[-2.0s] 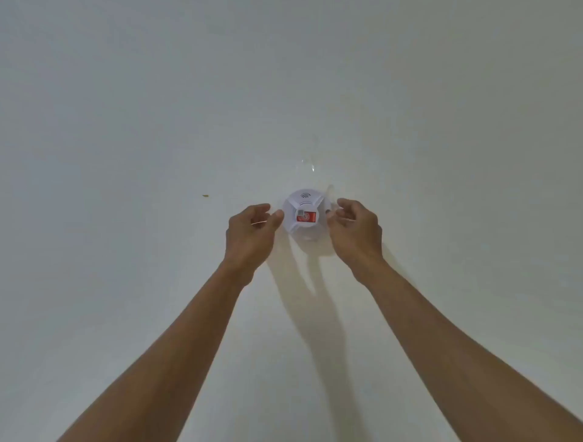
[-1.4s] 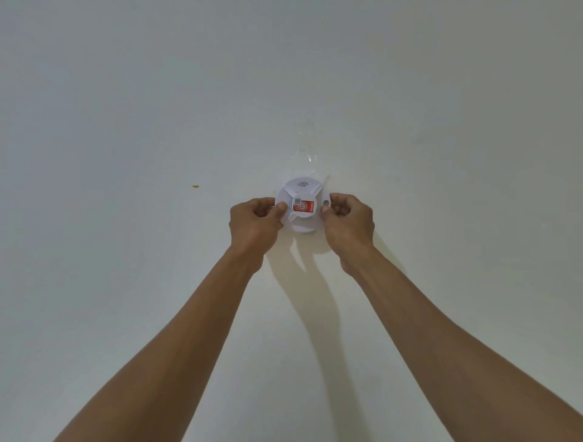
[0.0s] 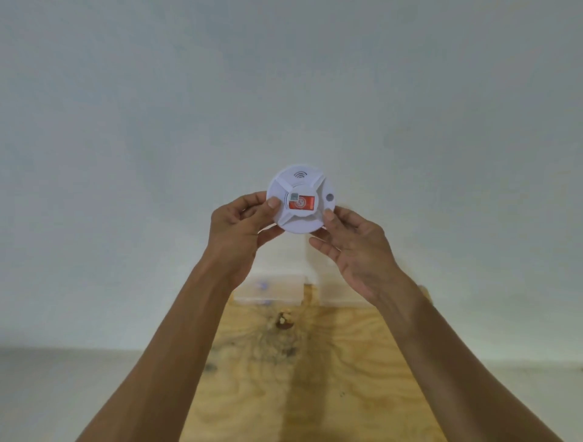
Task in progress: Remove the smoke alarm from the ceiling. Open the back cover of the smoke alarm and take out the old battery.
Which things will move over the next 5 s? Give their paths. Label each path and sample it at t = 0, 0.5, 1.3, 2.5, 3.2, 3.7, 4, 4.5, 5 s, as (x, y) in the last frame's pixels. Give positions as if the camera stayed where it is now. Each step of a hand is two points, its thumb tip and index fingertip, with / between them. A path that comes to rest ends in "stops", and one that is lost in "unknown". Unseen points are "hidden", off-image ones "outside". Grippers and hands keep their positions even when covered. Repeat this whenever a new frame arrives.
round white smoke alarm: (301, 199) (299, 285) (301, 366) stops
white back cover plate: hidden hidden (302, 373) (300, 373) (300, 372) (300, 376) (298, 376) (334, 348) (340, 357)
left hand: (274, 202)/(276, 199) (280, 289)/(282, 284) (300, 377)/(292, 341) (308, 403)/(297, 337) (309, 397)/(302, 346) (309, 396)/(302, 350) (306, 398)/(300, 345) (307, 400)/(297, 345) (307, 400)/(295, 341)
right hand: (325, 215)/(319, 211) (319, 295)/(313, 284) (310, 397)/(316, 341) (296, 378)/(300, 340) (298, 376)/(294, 345) (300, 386)/(289, 346) (293, 387)/(290, 351) (326, 349)/(336, 331) (332, 359)/(341, 346)

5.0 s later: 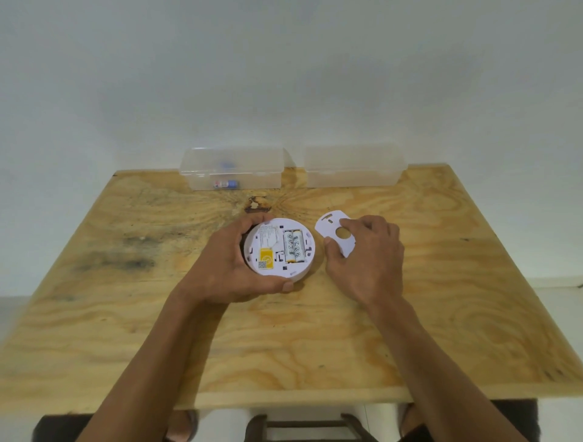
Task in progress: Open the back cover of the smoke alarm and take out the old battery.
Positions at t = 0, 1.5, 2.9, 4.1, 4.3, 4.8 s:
pair of silver-white old batteries: (293, 246) hidden (295, 245) hidden hidden (380, 211)
left hand: (293, 286)/(273, 216) (295, 278)/(283, 221) (297, 276)/(278, 218) (292, 281)/(276, 216) (292, 209)/(276, 179) (325, 176)/(326, 146)
right hand: (329, 241)/(341, 227) (292, 255)/(287, 246) (287, 226)/(295, 232) (355, 169)/(348, 204) (381, 165)/(367, 186) (383, 159)/(368, 178)

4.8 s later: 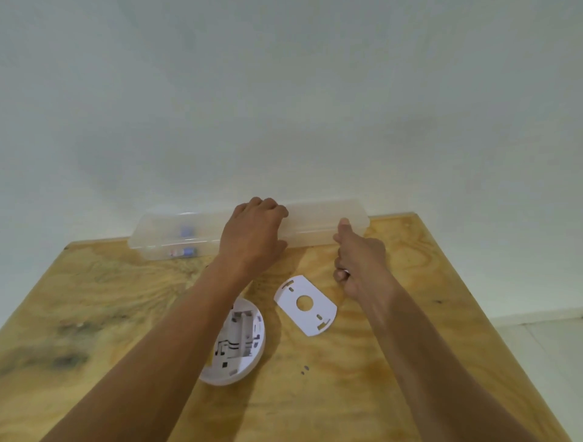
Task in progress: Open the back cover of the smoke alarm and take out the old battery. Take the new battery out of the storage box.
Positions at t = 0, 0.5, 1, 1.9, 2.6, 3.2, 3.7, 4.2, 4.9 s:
pair of silver-white old batteries: (346, 272) (356, 266) (338, 247) (309, 216) (312, 239) stops
left hand: (286, 238)/(285, 207) (285, 238)/(283, 208) (291, 237)/(283, 211) (284, 243)/(276, 172) (283, 248)/(275, 175) (284, 251)/(281, 224) (285, 240)/(281, 232) (240, 249)/(243, 218) (173, 250)/(162, 223)
right hand: (343, 219)/(331, 237) (349, 218)/(337, 236) (293, 224)/(289, 243) (308, 219)/(301, 212) (334, 193)/(327, 170) (338, 225)/(338, 214) (345, 226)/(344, 225) (274, 249)/(272, 236) (219, 235)/(209, 244)

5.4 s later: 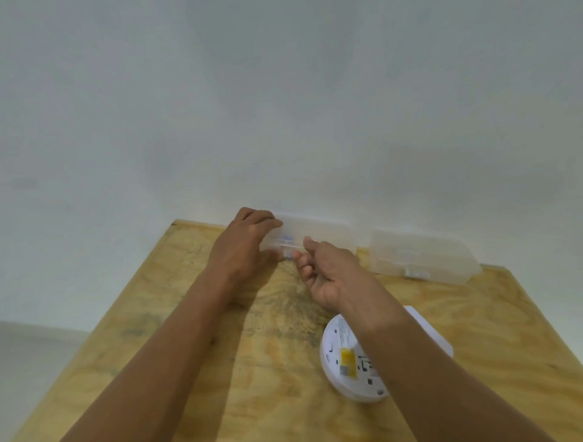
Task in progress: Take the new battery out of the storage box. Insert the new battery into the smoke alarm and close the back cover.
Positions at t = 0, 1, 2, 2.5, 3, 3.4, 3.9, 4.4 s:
blue and white new battery: (287, 254) (287, 254) hidden hidden (366, 251) (411, 309) (419, 318) (396, 314)
blue and white new battery: (284, 239) hidden hidden hidden hidden (416, 315) (426, 329) hidden
clear plastic lidded box: (301, 240) (310, 231) (302, 237) (304, 241) stops
left hand: (285, 253)/(278, 221) (280, 252)/(270, 195) (273, 256)/(267, 203) (276, 248)/(269, 232) (278, 242)/(272, 230) (278, 243)/(271, 228) (306, 271)/(297, 243) (391, 408)/(383, 319)
right hand: (303, 244)/(296, 250) (278, 219)/(281, 242) (320, 238)/(335, 207) (324, 249)/(331, 237) (338, 248)/(342, 244) (408, 300)/(396, 299) (421, 304)/(411, 305) (412, 290)/(408, 306)

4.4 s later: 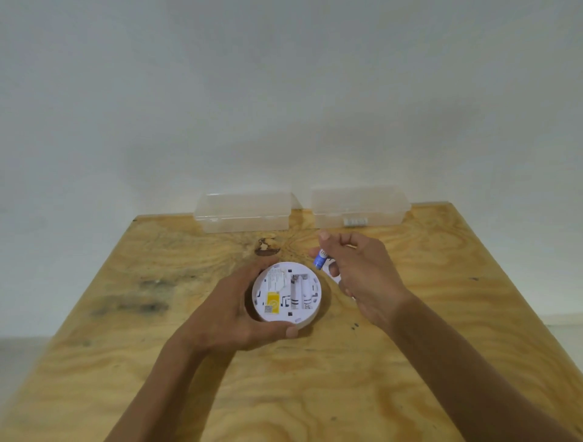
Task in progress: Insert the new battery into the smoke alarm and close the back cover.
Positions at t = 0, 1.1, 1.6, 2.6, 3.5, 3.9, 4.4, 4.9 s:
white back cover plate: (339, 274) (339, 274) (339, 274) (339, 274) (339, 274) (348, 271) (348, 269) (310, 268)
blue and white new battery: (322, 258) (294, 287) (294, 285) (291, 294) (293, 292) (294, 293) (293, 292) (292, 299)
left hand: (299, 329)/(292, 261) (300, 328)/(297, 271) (300, 325)/(293, 269) (300, 326)/(300, 269) (298, 325)/(292, 268) (297, 331)/(291, 267) (301, 332)/(297, 273) (299, 325)/(300, 270)
right hand: (321, 232)/(323, 248) (288, 311)/(292, 296) (284, 297)/(289, 296) (295, 261)/(303, 259) (293, 285)/(298, 289) (338, 262)/(355, 252) (326, 274)/(352, 253) (305, 267)/(307, 247)

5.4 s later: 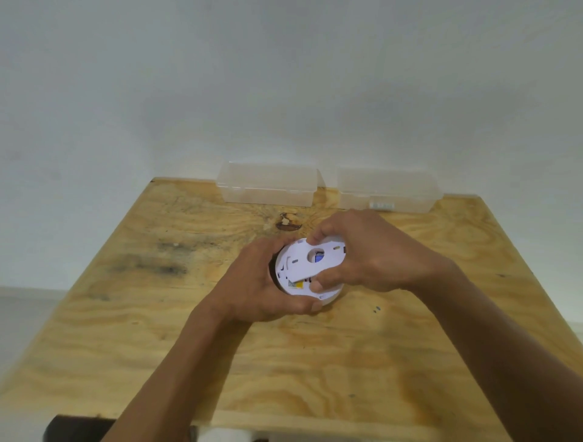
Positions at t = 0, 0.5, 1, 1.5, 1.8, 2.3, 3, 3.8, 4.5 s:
white back cover plate: (315, 257) (310, 260) (311, 266) stops
left hand: (326, 298)/(320, 251) (326, 300)/(327, 247) (326, 301)/(324, 244) (326, 302)/(328, 243) (327, 302)/(330, 243) (326, 300)/(328, 244) (327, 301)/(330, 246) (334, 302)/(335, 245) (307, 303)/(304, 242)
right hand: (307, 287)/(306, 237) (303, 288)/(297, 255) (310, 283)/(295, 257) (312, 285)/(304, 239) (309, 285)/(307, 240) (307, 282)/(291, 256) (310, 281)/(290, 265) (307, 281)/(308, 248) (324, 296)/(317, 256)

